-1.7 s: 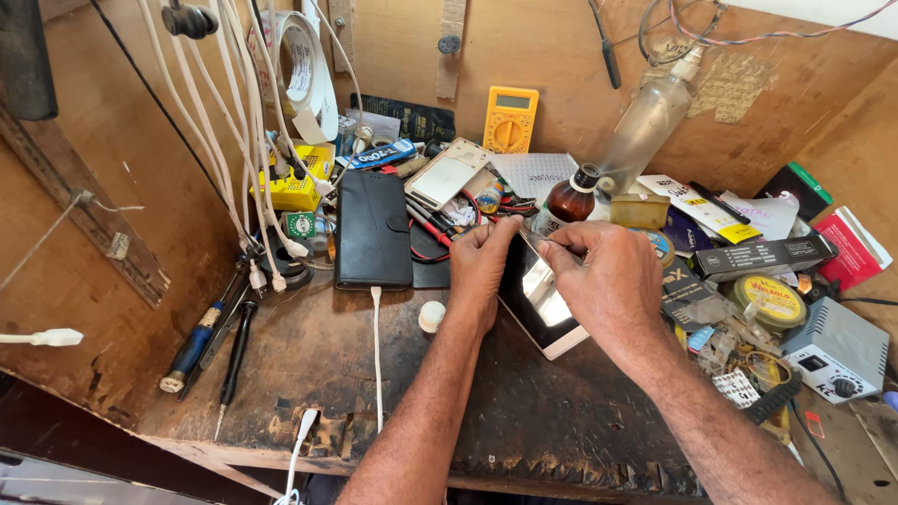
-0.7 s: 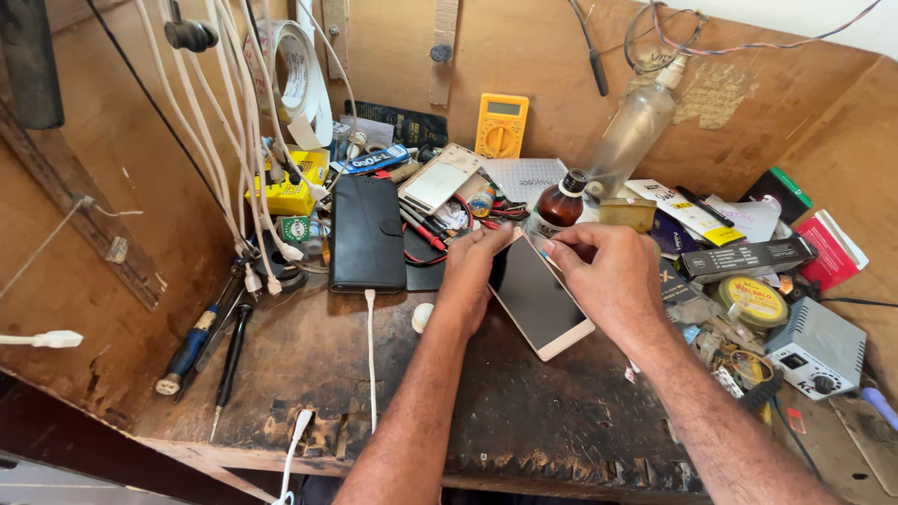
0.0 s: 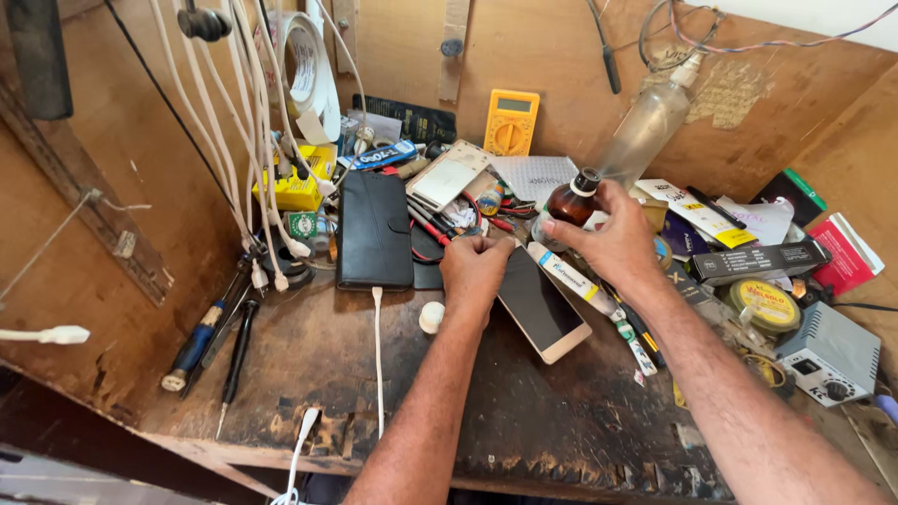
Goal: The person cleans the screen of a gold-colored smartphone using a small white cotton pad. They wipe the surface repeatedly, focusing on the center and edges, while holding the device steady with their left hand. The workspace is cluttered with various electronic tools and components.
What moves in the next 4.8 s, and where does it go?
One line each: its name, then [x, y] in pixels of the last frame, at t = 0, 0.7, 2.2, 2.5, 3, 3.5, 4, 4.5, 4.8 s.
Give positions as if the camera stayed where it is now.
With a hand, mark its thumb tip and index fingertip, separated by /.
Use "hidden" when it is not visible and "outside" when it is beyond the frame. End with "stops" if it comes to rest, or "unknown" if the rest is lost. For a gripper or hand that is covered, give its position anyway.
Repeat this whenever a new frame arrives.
brown bottle with white label: [568, 208] [600, 219] [567, 240] [569, 238] [591, 191] [563, 201] [565, 212] stops
right hand: [548, 228]/[570, 196] [587, 248]/[598, 193] [580, 249]/[551, 218] [583, 245]/[553, 217] [567, 220]/[588, 161] [542, 209]/[565, 185] [581, 248]/[611, 223] [552, 268]/[554, 262] [551, 265]/[555, 259]

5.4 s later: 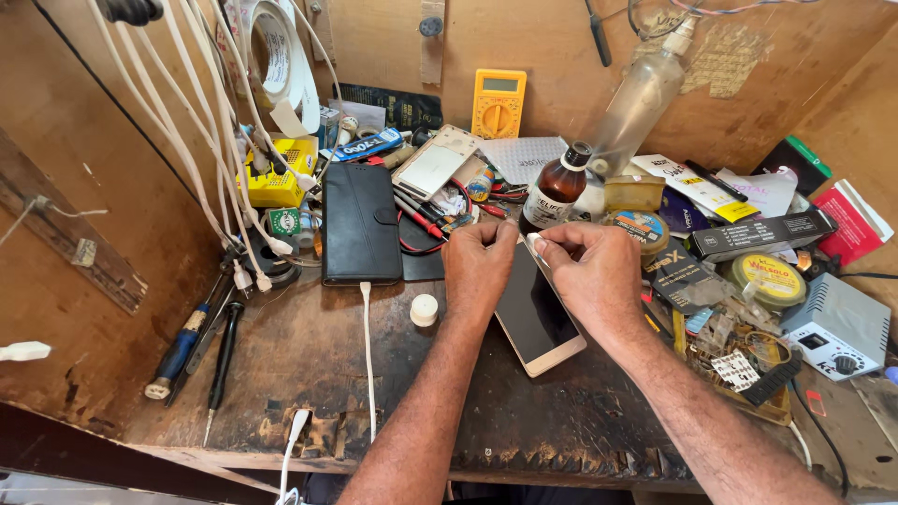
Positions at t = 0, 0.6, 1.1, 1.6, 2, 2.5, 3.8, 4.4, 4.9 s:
gold smartphone: [533, 309] [535, 310] [534, 311] [533, 312] [534, 313] [532, 315] [543, 299] [526, 286] [524, 286]
white pry tool with blue band: [539, 250] [538, 248] [537, 248] [541, 254] [544, 256] [544, 258] [589, 262] [574, 251] [565, 251]
left hand: [509, 220]/[505, 250] [509, 221]/[507, 251] [510, 223]/[506, 254] [514, 224]/[510, 249] [514, 225]/[512, 251] [513, 227]/[509, 254] [564, 270]/[520, 234] [528, 245]/[501, 220] [514, 237]/[498, 223]
right hand: [540, 242]/[543, 238] [539, 239]/[540, 236] [535, 240]/[538, 236] [539, 244]/[540, 237] [541, 249]/[547, 241] [541, 254]/[546, 247] [576, 247]/[576, 244] [559, 251]/[556, 232] [559, 252]/[555, 232]

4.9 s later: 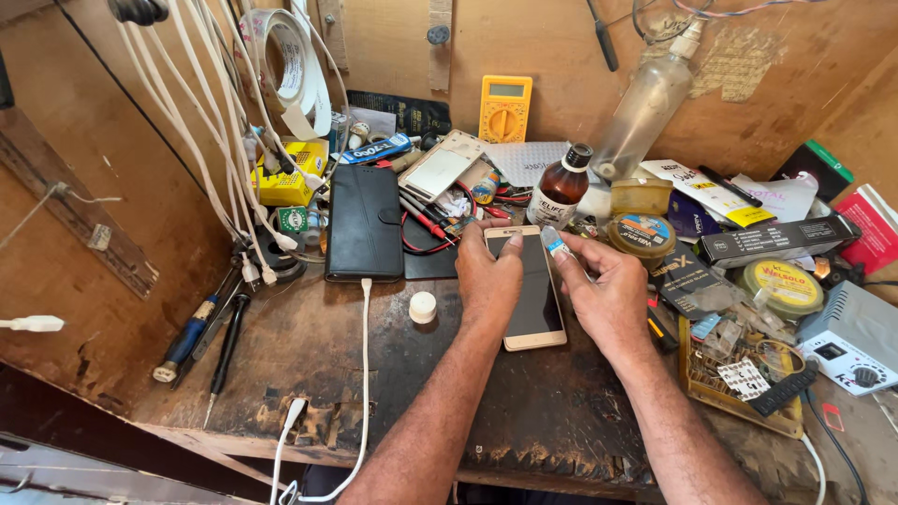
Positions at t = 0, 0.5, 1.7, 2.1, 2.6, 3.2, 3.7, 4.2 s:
white pry tool with blue band: [558, 248] [558, 251] [561, 291] [569, 314] [571, 335] [578, 338] [585, 339] [577, 343]
left hand: [516, 238]/[501, 224] [516, 236]/[502, 228] [502, 232]/[489, 223] [502, 232]/[489, 222] [500, 231]/[487, 222] [500, 231]/[493, 222] [502, 229]/[495, 217] [491, 226]/[486, 218]
right hand: [560, 254]/[557, 233] [558, 257]/[560, 237] [564, 297]/[565, 276] [572, 319]/[570, 298] [573, 342]/[573, 318] [577, 346]/[568, 324] [591, 348]/[576, 328] [578, 354]/[573, 329]

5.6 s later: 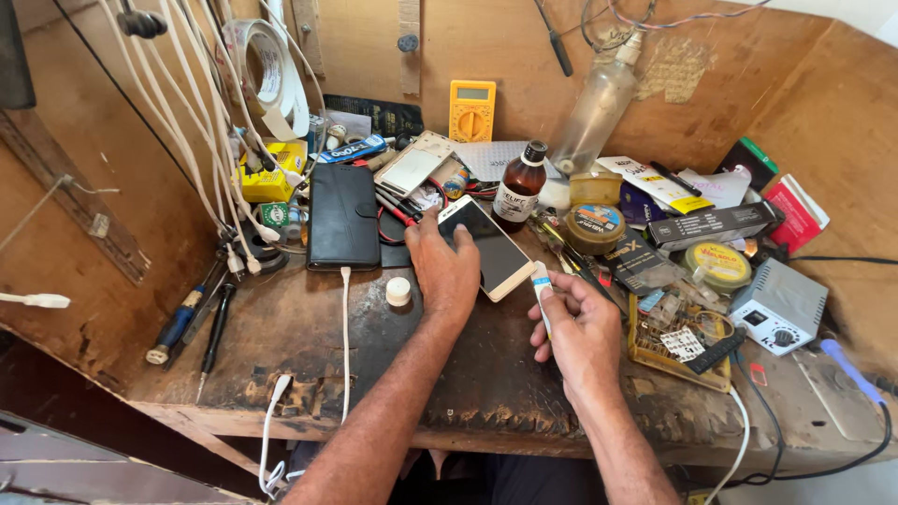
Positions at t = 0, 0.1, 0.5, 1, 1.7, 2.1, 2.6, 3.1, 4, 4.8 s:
gold smartphone: [484, 248] [484, 251] [485, 257] [481, 259] [474, 256] [473, 254] [480, 250] [463, 244] stops
white pry tool with blue band: [543, 288] [542, 289] [540, 283] [538, 282] [532, 279] [532, 277] [533, 273] [524, 277] stops
left hand: [461, 229]/[433, 207] [462, 235]/[430, 208] [470, 268]/[463, 215] [474, 306]/[527, 252] [469, 302]/[521, 253] [470, 300]/[520, 249] [480, 295]/[516, 232] [460, 243]/[457, 211] [466, 268]/[476, 243] [470, 267]/[484, 244]
right hand: [543, 289]/[538, 277] [542, 288]/[538, 277] [539, 284]/[536, 280] [536, 285]/[536, 277] [530, 280]/[529, 275] [530, 278]/[529, 274] [531, 277]/[532, 266] [523, 281]/[524, 264] stops

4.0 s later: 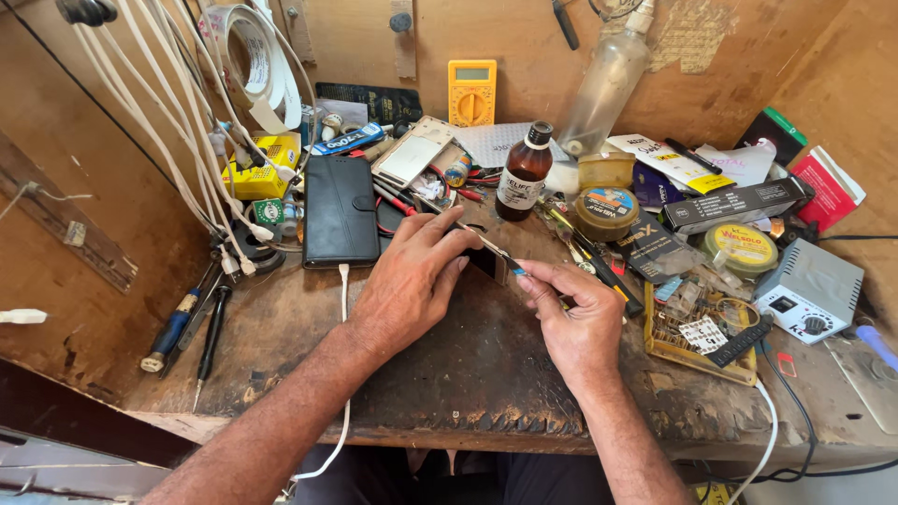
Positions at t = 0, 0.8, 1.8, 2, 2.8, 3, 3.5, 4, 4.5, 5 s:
white pry tool with blue band: [522, 274] [524, 271] [524, 270] [524, 268] [531, 263] [532, 263] [539, 259] [528, 276] [528, 285] [542, 253]
left hand: [463, 265]/[473, 239] [468, 264]/[482, 239] [467, 261]/[485, 239] [468, 261]/[486, 239] [482, 268]/[498, 231] [486, 277]/[503, 227] [489, 241]/[497, 227] [476, 240]/[487, 233] stops
right hand: [524, 280]/[522, 261] [524, 278]/[525, 261] [526, 277]/[527, 260] [525, 276]/[527, 260] [529, 268]/[532, 255] [533, 267]/[535, 251] [539, 261]/[540, 247] [543, 271]/[554, 254] [520, 290]/[533, 270] [539, 255]/[542, 242]

